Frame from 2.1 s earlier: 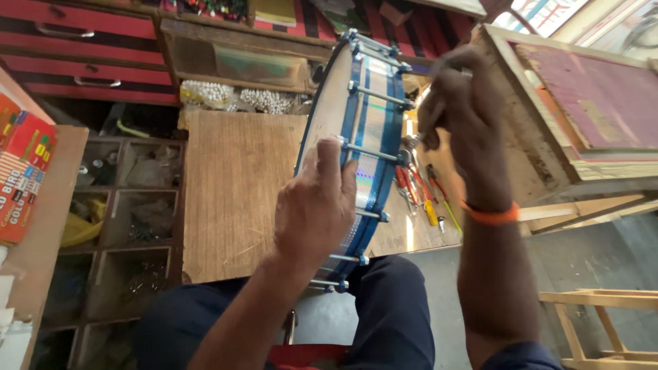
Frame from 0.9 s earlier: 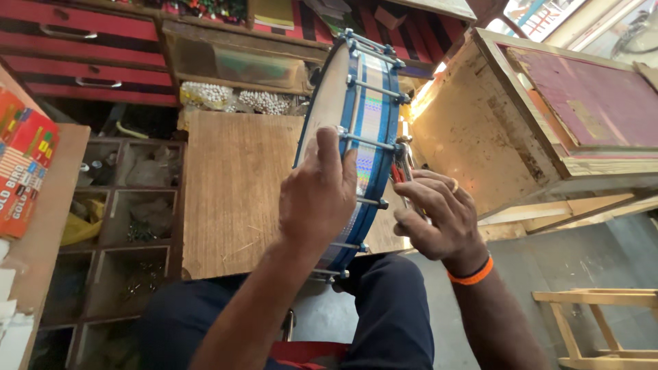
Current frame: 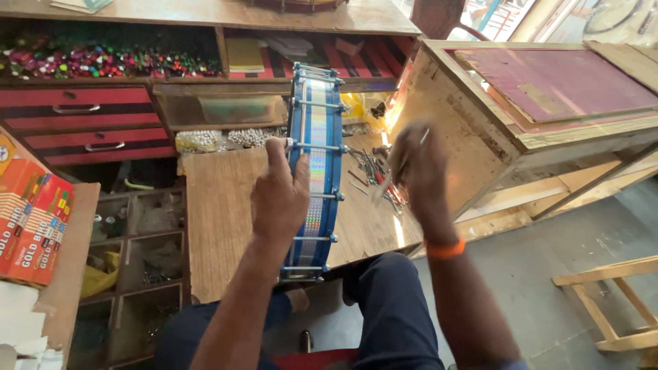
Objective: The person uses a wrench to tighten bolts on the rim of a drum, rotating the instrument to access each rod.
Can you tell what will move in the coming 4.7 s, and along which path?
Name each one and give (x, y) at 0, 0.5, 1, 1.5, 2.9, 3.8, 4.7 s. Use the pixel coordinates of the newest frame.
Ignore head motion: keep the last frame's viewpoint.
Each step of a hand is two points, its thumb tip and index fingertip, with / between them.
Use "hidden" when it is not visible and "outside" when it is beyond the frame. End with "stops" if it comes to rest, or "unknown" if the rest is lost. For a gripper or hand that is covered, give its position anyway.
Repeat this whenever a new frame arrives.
blue snare drum: (314, 170) (312, 165) (312, 163) (318, 161) (315, 157) (306, 153) (300, 158)
silver open-end wrench: (399, 170) (343, 288) (333, 269) (347, 259) (366, 135) (360, 174) (361, 167)
silver wrench: hidden (277, 139) (273, 177) hidden hidden hidden hidden
left hand: (304, 157)/(285, 144) (279, 148)/(278, 146) (273, 181)/(276, 171) (312, 169)/(288, 161) (307, 172)/(288, 158) (300, 169)/(281, 159) (299, 166)/(277, 155)
right hand: (415, 135)/(398, 141) (334, 266)/(320, 252) (321, 246)/(321, 240) (338, 237)/(333, 230) (374, 103)/(369, 105) (368, 199)/(373, 202) (386, 171)/(389, 169)

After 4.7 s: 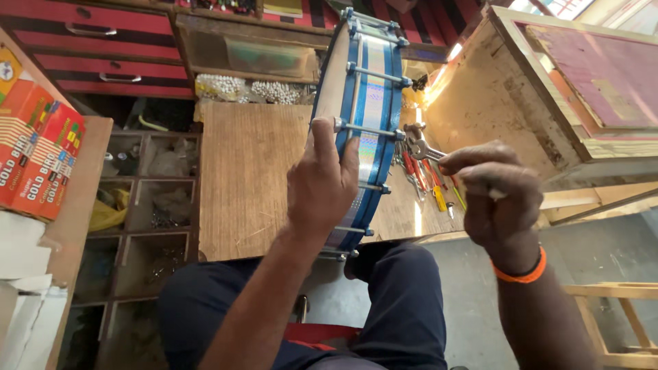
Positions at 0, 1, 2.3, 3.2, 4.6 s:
blue snare drum: (359, 132) (367, 127) (377, 135) (367, 127) (363, 131)
silver open-end wrench: (439, 158) (456, 133) (433, 150) (430, 169) (443, 157)
left hand: (357, 140)/(333, 123) (361, 133)/(339, 115) (364, 146)/(346, 127) (359, 146)/(338, 131) (360, 145)/(336, 128)
right hand: (469, 169)/(478, 168) (497, 122)/(497, 125) (431, 167)/(444, 163) (445, 201)/(453, 206) (457, 171)/(466, 171)

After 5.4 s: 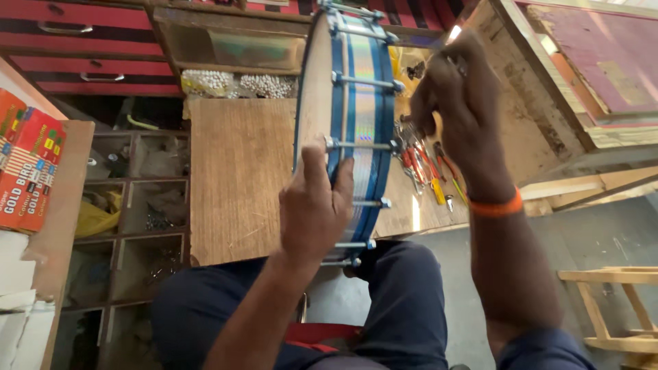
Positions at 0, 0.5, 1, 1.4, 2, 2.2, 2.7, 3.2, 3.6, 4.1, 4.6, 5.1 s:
blue snare drum: (350, 132) (344, 142) (348, 133) (351, 135) (351, 148) (358, 160) (342, 169) (349, 167) (345, 167) (350, 162) (340, 159) (336, 155)
silver open-end wrench: (424, 108) (436, 161) (399, 166) (400, 161) (459, 106) (424, 233) hidden hidden hidden hidden (416, 173) (381, 183)
silver wrench: hidden hidden hidden hidden hidden hidden hidden (307, 61) (318, 127) hidden hidden hidden
left hand: (349, 161)/(326, 148) (343, 148)/(318, 132) (345, 145)/(323, 128) (344, 149)/(324, 135) (346, 153)/(322, 136) (349, 159)/(325, 141) (336, 135)/(308, 114) (317, 60)/(304, 68) (321, 134)/(323, 123) (337, 166)/(311, 142) stops
right hand: (442, 69)/(437, 83) (474, 176)/(478, 167) (388, 210)/(392, 209) (382, 200)/(398, 198) (463, 92)/(456, 83) (435, 207)/(417, 210) (341, 266)/(343, 254) (357, 262)/(360, 252) (354, 256)/(356, 248) (346, 274)/(349, 253) (448, 184)/(459, 181) (367, 227)/(368, 234)

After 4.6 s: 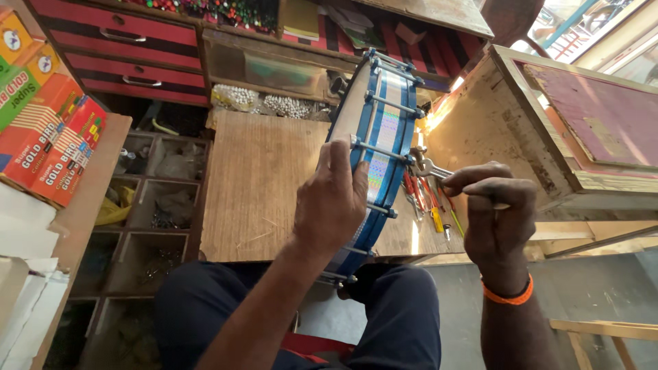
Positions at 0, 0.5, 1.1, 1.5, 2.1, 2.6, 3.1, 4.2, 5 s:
silver open-end wrench: (444, 176) (410, 183) (455, 165) (437, 182) (443, 133) (446, 172) (429, 182) (427, 174) (441, 177)
right hand: (472, 187)/(482, 185) (393, 222)/(395, 227) (493, 156)/(498, 161) (444, 200)/(453, 202) (465, 103)/(461, 105) (470, 184)/(479, 182) (430, 210)/(439, 219) (430, 190)/(430, 202) (457, 191)/(466, 192)

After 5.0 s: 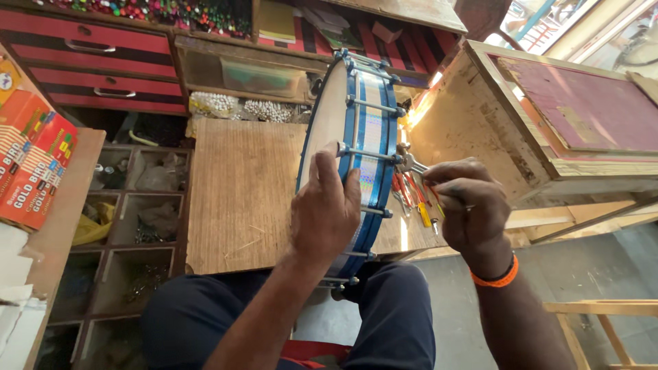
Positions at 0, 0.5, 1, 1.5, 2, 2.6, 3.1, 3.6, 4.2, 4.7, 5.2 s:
silver open-end wrench: (425, 174) (410, 168) (469, 143) (433, 171) (405, 178) (432, 134) (430, 178) (409, 173) (450, 129) (435, 178) (410, 185)
right hand: (441, 186)/(450, 187) (408, 196)/(413, 198) (487, 84)/(468, 81) (449, 174)/(463, 172) (386, 229)/(396, 217) (461, 76)/(444, 86) (453, 199)/(455, 199) (397, 221)/(403, 206) (504, 85)/(483, 89) (454, 196)/(456, 192) (389, 233)/(401, 223)

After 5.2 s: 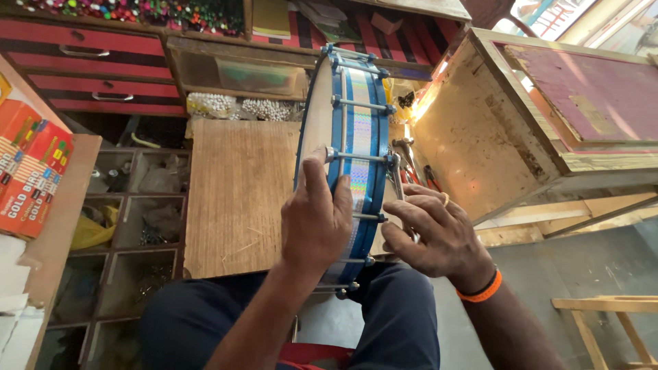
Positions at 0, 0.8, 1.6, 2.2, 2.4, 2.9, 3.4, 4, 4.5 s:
blue snare drum: (347, 164) (354, 153) (356, 182) (341, 176) (346, 182) (349, 164) (344, 164) (351, 162) (353, 166)
silver open-end wrench: (399, 187) (422, 151) (388, 279) hidden hidden hidden hidden hidden hidden
silver wrench: hidden hidden hidden hidden hidden (318, 163) (270, 162) (319, 110) (328, 118)
left hand: (345, 177)/(322, 150) (353, 185)/(328, 154) (348, 184)/(327, 155) (336, 112)/(312, 90) (349, 107)/(324, 80) (352, 59)/(322, 43) (318, 60)/(311, 60) (323, 114)/(325, 103) (329, 123)/(333, 104)
right hand: (379, 238)/(390, 228) (455, 131)/(444, 128) (396, 251)/(383, 242) (348, 262)/(351, 269) (349, 270)/(352, 268) (373, 224)/(373, 217) (362, 251)/(365, 251) (369, 240)/(369, 235) (358, 250)/(361, 244)

